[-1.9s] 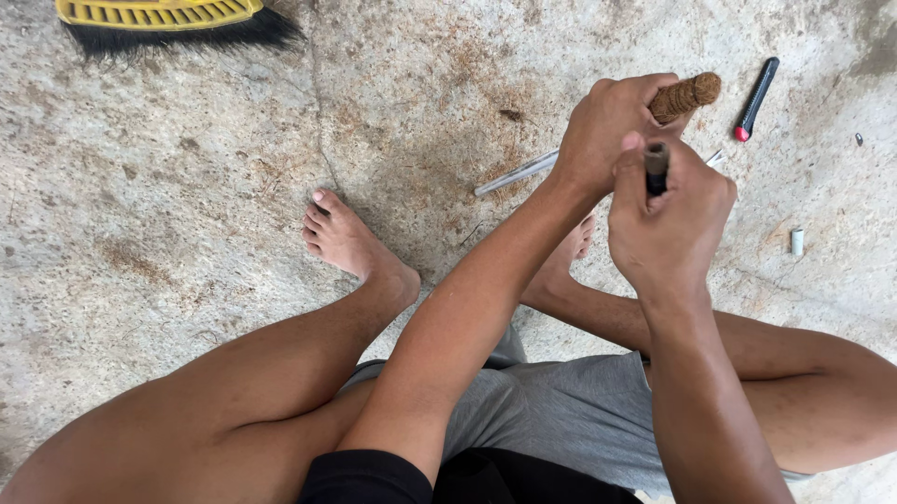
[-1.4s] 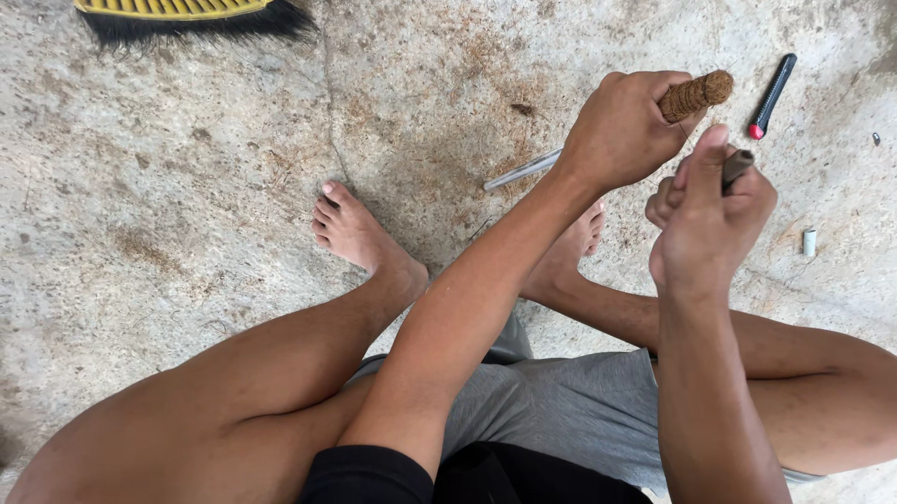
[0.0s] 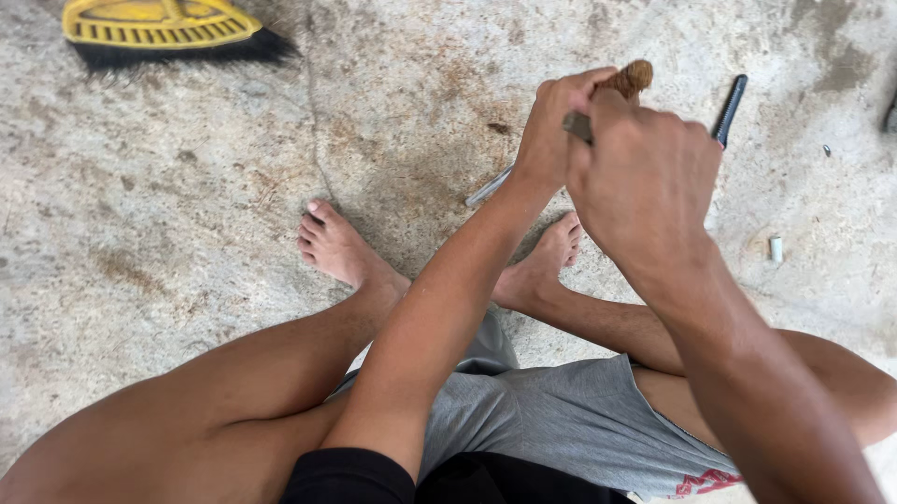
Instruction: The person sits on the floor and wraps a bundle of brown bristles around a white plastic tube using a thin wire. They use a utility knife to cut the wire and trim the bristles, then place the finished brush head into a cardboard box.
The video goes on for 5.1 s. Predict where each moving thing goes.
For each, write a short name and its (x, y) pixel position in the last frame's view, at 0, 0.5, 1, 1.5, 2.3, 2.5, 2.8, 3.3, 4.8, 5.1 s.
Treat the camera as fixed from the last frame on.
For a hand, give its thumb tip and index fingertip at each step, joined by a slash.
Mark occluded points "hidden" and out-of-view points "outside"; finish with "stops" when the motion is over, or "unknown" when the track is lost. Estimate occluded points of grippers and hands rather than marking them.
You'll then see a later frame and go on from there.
white tube wrapped with brown bristles: (617, 85) (593, 81) (616, 100) (613, 102) (663, 178) (675, 213) (666, 167) (650, 84) (659, 143) (667, 176)
spool of thin dark wire: (579, 127) (594, 159) (562, 161) (624, 189) (693, 124) (685, 150) (622, 165) (657, 163) (718, 129) (687, 82)
left hand: (610, 118)/(611, 121) (618, 97)/(604, 111) (632, 106)/(608, 128) (633, 110)/(624, 123) (670, 196)/(656, 201) (670, 230)/(659, 224) (680, 239)/(656, 231) (656, 105)/(643, 122) (662, 162)/(649, 172) (668, 189)/(654, 201)
right hand: (582, 109)/(601, 132) (570, 137)/(589, 182) (546, 154)/(565, 180) (595, 159)/(607, 205) (658, 139)/(683, 176) (658, 162)/(714, 178) (638, 177)/(666, 177) (631, 129)/(633, 178) (680, 124)/(674, 145) (641, 91)/(665, 130)

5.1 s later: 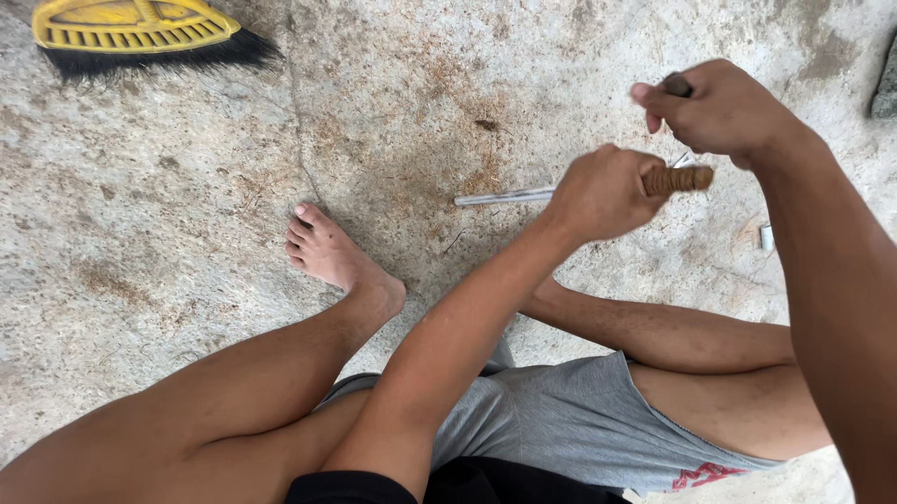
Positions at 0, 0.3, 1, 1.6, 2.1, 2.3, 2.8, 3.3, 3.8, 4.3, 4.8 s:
white tube wrapped with brown bristles: (660, 181) (638, 150) (582, 74) (586, 82) (652, 182) (673, 218) (647, 97) (617, 103) (632, 127) (605, 112) (624, 142)
spool of thin dark wire: (677, 87) (565, 124) (621, 143) (657, 132) (696, 115) (668, 131) (589, 114) (671, 169) (574, 169) (615, 204) (705, 153)
left hand: (662, 193)/(648, 206) (672, 180)/(659, 165) (608, 78)/(589, 106) (608, 90)/(600, 103) (649, 204)/(637, 211) (669, 229)/(668, 223) (633, 125)/(609, 129) (632, 107)/(618, 109) (638, 127)/(635, 121) (616, 117)/(612, 100) (638, 153)/(633, 158)
right hand: (632, 97)/(657, 135) (584, 137)/(611, 129) (603, 123)/(601, 136) (627, 99)/(628, 168) (654, 112)/(670, 150) (624, 143)/(673, 175) (583, 108)/(588, 101) (653, 135)/(639, 155) (561, 158)/(571, 165) (591, 172)/(597, 215) (677, 139)/(682, 170)

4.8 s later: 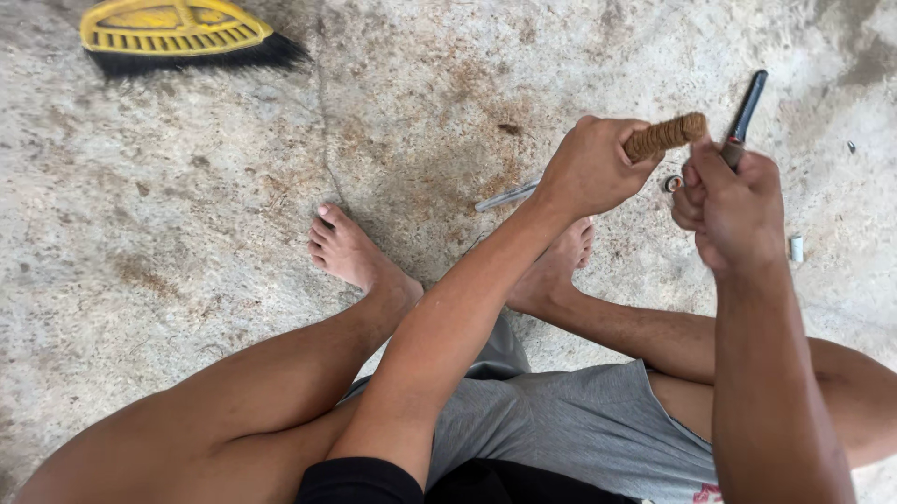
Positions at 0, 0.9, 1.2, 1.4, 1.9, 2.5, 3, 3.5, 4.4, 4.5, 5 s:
white tube wrapped with brown bristles: (645, 143) (627, 87) (588, 64) (587, 69) (600, 89) (626, 123) (681, 180) (620, 75) (559, 67) (564, 70) (644, 142)
spool of thin dark wire: (730, 157) (528, 151) (602, 150) (633, 148) (559, 178) (724, 141) (664, 95) (522, 120) (587, 170) (617, 165) (725, 95)
left hand: (658, 154)/(653, 159) (638, 107)/(635, 94) (608, 94)/(599, 102) (611, 73)/(597, 105) (620, 92)/(611, 113) (645, 132)/(643, 130) (678, 199)/(675, 187) (606, 94)/(605, 98) (582, 74)/(575, 96) (585, 78)/(577, 102) (653, 158)/(651, 157)
right hand: (700, 141)/(705, 174) (537, 131)/(573, 116) (585, 120)/(592, 95) (606, 116)/(607, 161) (541, 154)/(561, 179) (697, 119)/(681, 173) (629, 118)/(671, 138) (570, 116)/(572, 93) (556, 141)/(579, 191) (585, 131)/(599, 187) (684, 92)/(712, 130)

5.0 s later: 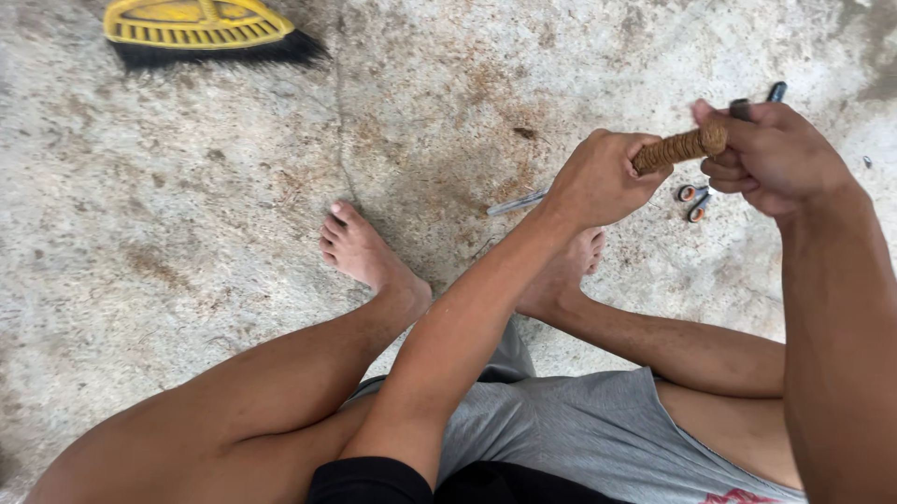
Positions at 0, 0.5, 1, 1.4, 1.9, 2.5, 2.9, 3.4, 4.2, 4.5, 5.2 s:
white tube wrapped with brown bristles: (656, 155) (681, 189) (603, 85) (511, 115) (577, 107) (675, 142) (680, 144) (651, 106) (697, 200) (686, 137) (645, 102)
spool of thin dark wire: (740, 111) (633, 112) (524, 132) (512, 257) (504, 283) (519, 271) (540, 286) (699, 302) hidden hidden (596, 217)
left hand: (665, 172)/(663, 170) (676, 203)/(669, 188) (614, 115)/(608, 132) (535, 115)/(538, 141) (594, 103)/(588, 136) (683, 135)/(674, 133) (694, 142)/(685, 145) (672, 115)/(656, 136) (696, 216)/(686, 217) (704, 163)/(679, 176) (673, 111)/(664, 116)
right hand: (698, 107)/(727, 145) (620, 134)/(677, 142) (568, 138)/(573, 117) (525, 262)/(516, 236) (495, 269)/(515, 273) (509, 257)/(526, 263) (526, 266)/(546, 280) (668, 265)/(677, 315) (703, 52)/(731, 72) (569, 142)/(576, 144) (575, 196)/(601, 236)

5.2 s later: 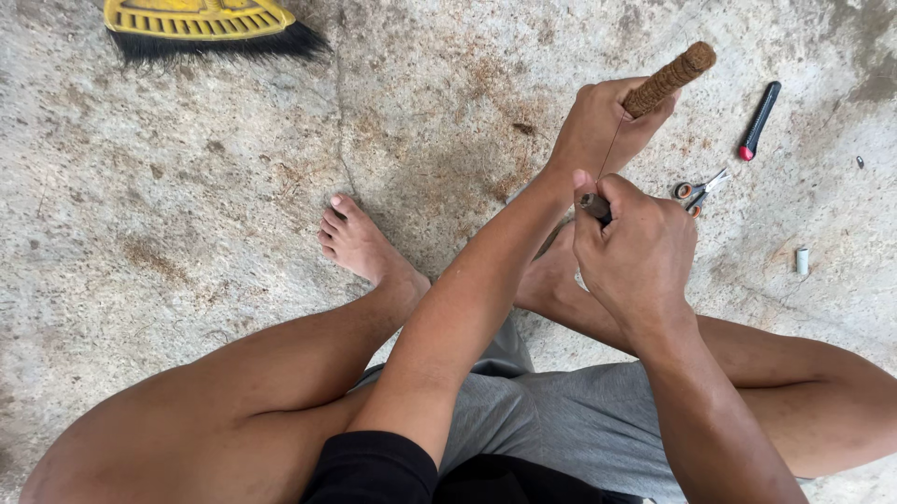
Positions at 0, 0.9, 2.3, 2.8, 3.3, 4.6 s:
white tube wrapped with brown bristles: (646, 97) (684, 175) (657, 107) (655, 108) (670, 155) (700, 143)
spool of thin dark wire: (596, 207) (790, 121) (637, 190) (638, 188) (779, 116) (696, 221)
left hand: (674, 106)/(664, 111) (692, 191)/(688, 194) (672, 120)/(660, 138) (669, 122)/(654, 140) (681, 172)/(668, 185) (708, 154)/(697, 123)
right hand: (575, 185)/(600, 227) (744, 114)/(763, 150) (622, 176)/(638, 206) (619, 169)/(630, 200) (743, 114)/(733, 130) (678, 192)/(686, 232)

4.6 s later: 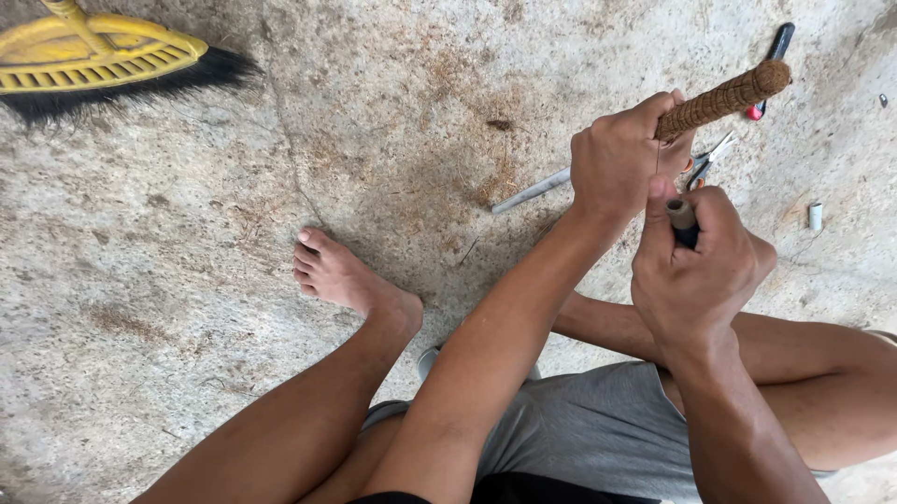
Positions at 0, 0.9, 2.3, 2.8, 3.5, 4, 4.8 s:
white tube wrapped with brown bristles: (683, 118) (665, 168) (551, 47) (528, 60) (502, 68) (518, 78) (470, 17)
spool of thin dark wire: (683, 221) (647, 98) (596, 36) (576, 16) (502, 38) (479, 52) (431, 80)
left hand: (693, 130)/(678, 95) (672, 188)/(671, 166) (533, 1)/(530, 26) (539, 42)/(526, 45) (498, 76)/(491, 84) (526, 96)/(517, 105) (474, 78)/(465, 89)
right hand: (659, 190)/(673, 232) (634, 137)/(682, 144) (562, 37)/(577, 69) (546, 16)/(572, 46) (489, 58)/(508, 70) (440, 84)/(475, 79) (437, 87)/(442, 73)

